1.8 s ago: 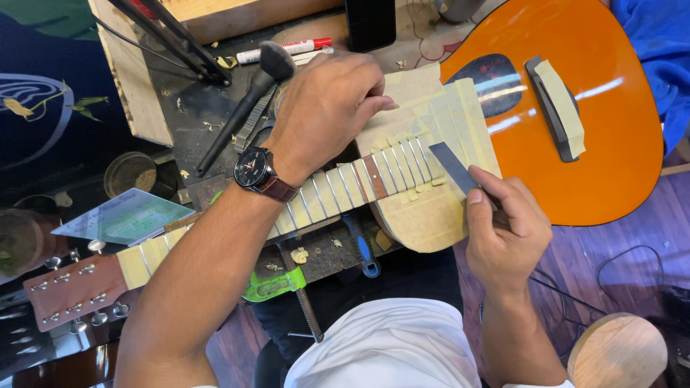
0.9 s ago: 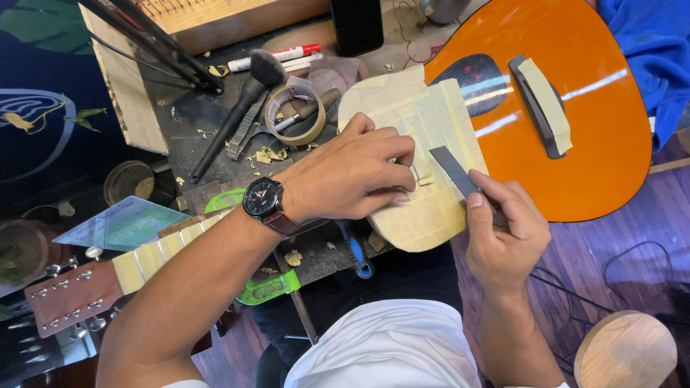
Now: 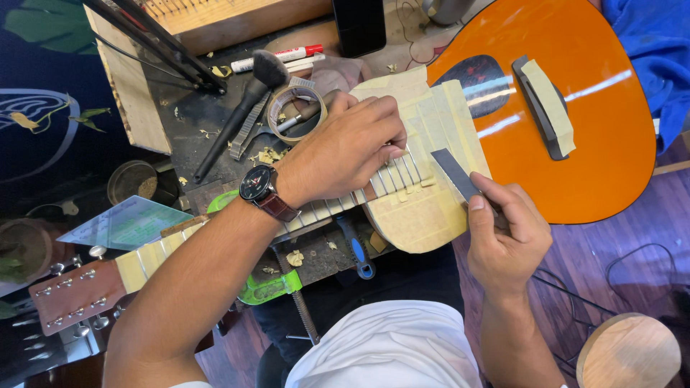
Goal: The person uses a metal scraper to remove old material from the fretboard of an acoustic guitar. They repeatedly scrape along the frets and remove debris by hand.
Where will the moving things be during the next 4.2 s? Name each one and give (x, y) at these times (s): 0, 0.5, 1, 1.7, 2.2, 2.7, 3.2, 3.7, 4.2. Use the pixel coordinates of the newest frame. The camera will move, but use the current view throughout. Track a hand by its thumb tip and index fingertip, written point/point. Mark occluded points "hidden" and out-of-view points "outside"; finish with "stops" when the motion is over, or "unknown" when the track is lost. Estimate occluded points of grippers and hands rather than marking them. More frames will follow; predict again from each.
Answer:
flat metal scraper blade: (460, 180) (460, 179) (460, 178) (459, 179) (458, 180) (458, 180) (472, 166) (462, 163) (461, 162)
left hand: (399, 150)/(395, 151) (384, 117)/(381, 123) (373, 98)/(371, 105) (330, 53)/(329, 65) (381, 139)/(387, 140) (353, 78)/(345, 95) (348, 61)/(330, 84) (352, 79)/(342, 85) (360, 67)/(326, 98)
right hand: (478, 195)/(476, 177) (477, 194)/(476, 176) (477, 193)/(475, 176) (477, 193)/(475, 176) (475, 194)/(473, 177) (476, 193)/(474, 176) (481, 180)/(480, 166) (457, 195)/(472, 167) (462, 200)/(476, 174)

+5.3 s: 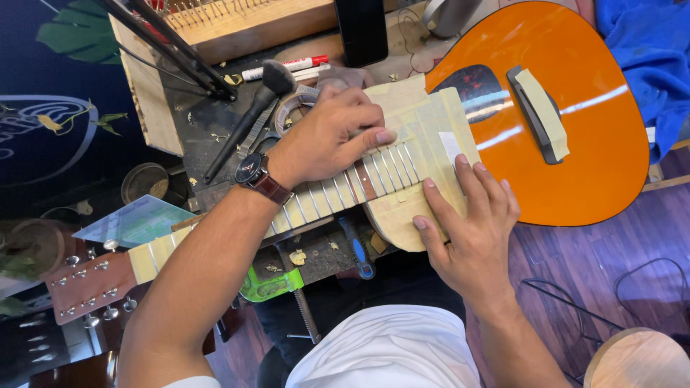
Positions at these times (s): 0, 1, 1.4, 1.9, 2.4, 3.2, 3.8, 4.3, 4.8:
narrow masking tape strip: (344, 190) (344, 190) (344, 190) (344, 190) (344, 190) (340, 185) (336, 185) (328, 201) (331, 189)
left hand: (388, 137)/(375, 143) (365, 99)/(357, 104) (349, 93)/(343, 103) (328, 142)/(309, 153) (339, 159)/(340, 173) (335, 159)/(330, 171) (345, 156)/(335, 162) (341, 199)/(343, 199) (342, 173)/(333, 173)
right hand: (419, 216)/(424, 188) (397, 211)/(390, 204) (383, 203)/(376, 198) (387, 201)/(380, 198) (387, 204)/(381, 200) (386, 203)/(381, 199) (386, 203)/(379, 198) (385, 203)/(379, 198) (386, 151)/(374, 147)

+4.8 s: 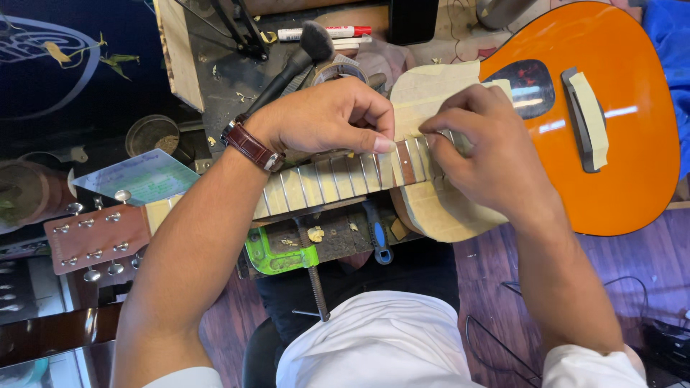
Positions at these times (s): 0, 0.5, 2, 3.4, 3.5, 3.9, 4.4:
narrow masking tape strip: (397, 165) (395, 165) (444, 224) (568, 160) (574, 159) (602, 147) (596, 144)
left hand: (393, 153)/(379, 152) (390, 146)/(379, 148) (391, 142)/(378, 143) (385, 141)/(374, 145) stops
right hand: (435, 137)/(423, 131) (413, 127)/(437, 129) (466, 244)/(474, 246) (576, 170)/(588, 158) (588, 170)/(595, 158) (588, 168)/(608, 156) (618, 158)/(603, 144)

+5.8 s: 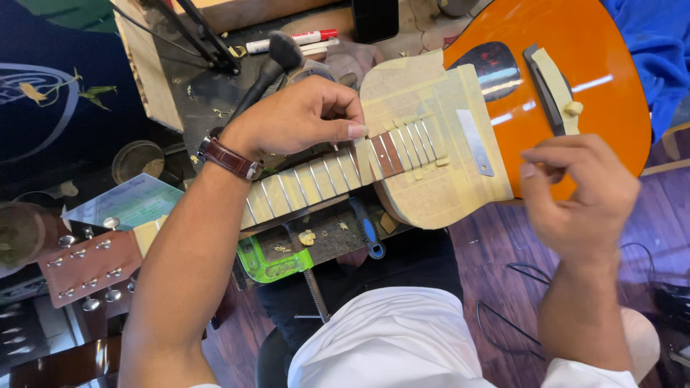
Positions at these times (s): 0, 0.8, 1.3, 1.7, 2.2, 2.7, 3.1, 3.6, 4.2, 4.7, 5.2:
narrow masking tape strip: (364, 161) (365, 180) (367, 192) (374, 178) (389, 151) (383, 153) (382, 154) (382, 150) (390, 153) stops
left hand: (365, 133)/(357, 139) (369, 171)/(359, 170) (369, 173)/(365, 175) (377, 155)/(371, 156) (380, 126)/(374, 129) (383, 128)/(372, 124) (380, 125)/(370, 124) (381, 120)/(374, 118) (379, 131)/(379, 122) (374, 126)/(373, 127) (376, 126)/(373, 128)
right hand: (535, 159)/(529, 158) (364, 204)/(378, 191) (361, 219)/(381, 212) (379, 203)/(375, 192) (399, 189)/(397, 188) (398, 185)/(390, 167) (395, 178)/(394, 176) (404, 173)/(394, 171) (405, 171)/(397, 174) (404, 171)/(399, 175) (406, 174)/(401, 178)

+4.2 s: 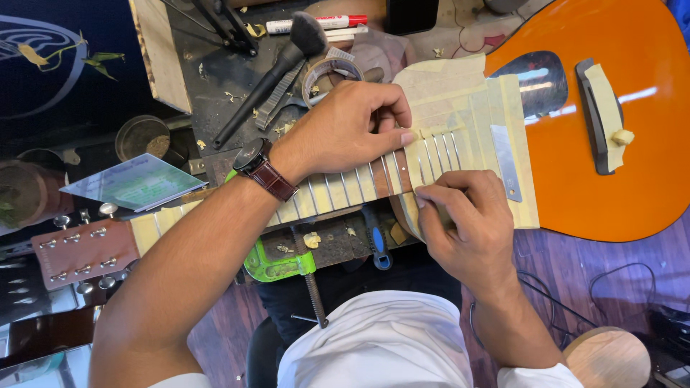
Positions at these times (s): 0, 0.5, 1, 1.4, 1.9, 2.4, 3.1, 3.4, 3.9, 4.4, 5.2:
left hand: (404, 139)/(406, 130) (400, 134)/(399, 135) (401, 134)/(399, 136) (401, 133)/(397, 136) (400, 132)/(396, 136) (399, 135)/(392, 137) (399, 131)/(397, 135) (399, 126)/(396, 132) stops
right hand: (428, 187)/(419, 190) (427, 187)/(421, 191) (429, 190)/(423, 194) (427, 189)/(422, 193) (426, 190)/(422, 195) (426, 190)/(422, 194) (429, 191)/(423, 195) (431, 187)/(424, 193) (436, 196)/(428, 204) (429, 186)/(425, 189) (442, 190)/(427, 193)

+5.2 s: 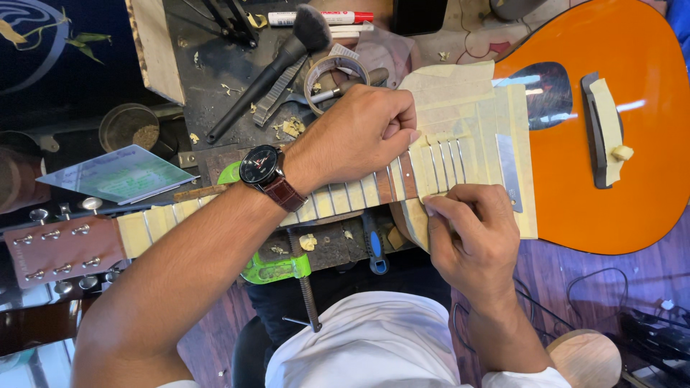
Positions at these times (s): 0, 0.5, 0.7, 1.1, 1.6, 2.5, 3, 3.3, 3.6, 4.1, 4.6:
left hand: (405, 130)/(399, 138) (406, 130)/(400, 137) (406, 130)/(399, 137) (402, 131)/(396, 130) (395, 199)/(405, 167) (396, 209)/(419, 200) (400, 209)/(411, 171) (400, 208)/(410, 156) (398, 206)/(411, 150) (403, 204)/(416, 178) (444, 114)/(456, 82)
right hand: (443, 198)/(428, 201) (441, 200)/(428, 202) (442, 200)/(426, 201) (450, 212)/(442, 213) (454, 217)/(456, 214) (453, 219)/(455, 216) (453, 219)/(455, 216) (454, 220)/(456, 216) (453, 218)/(457, 215) (474, 222)/(474, 218) (563, 190)/(493, 133)

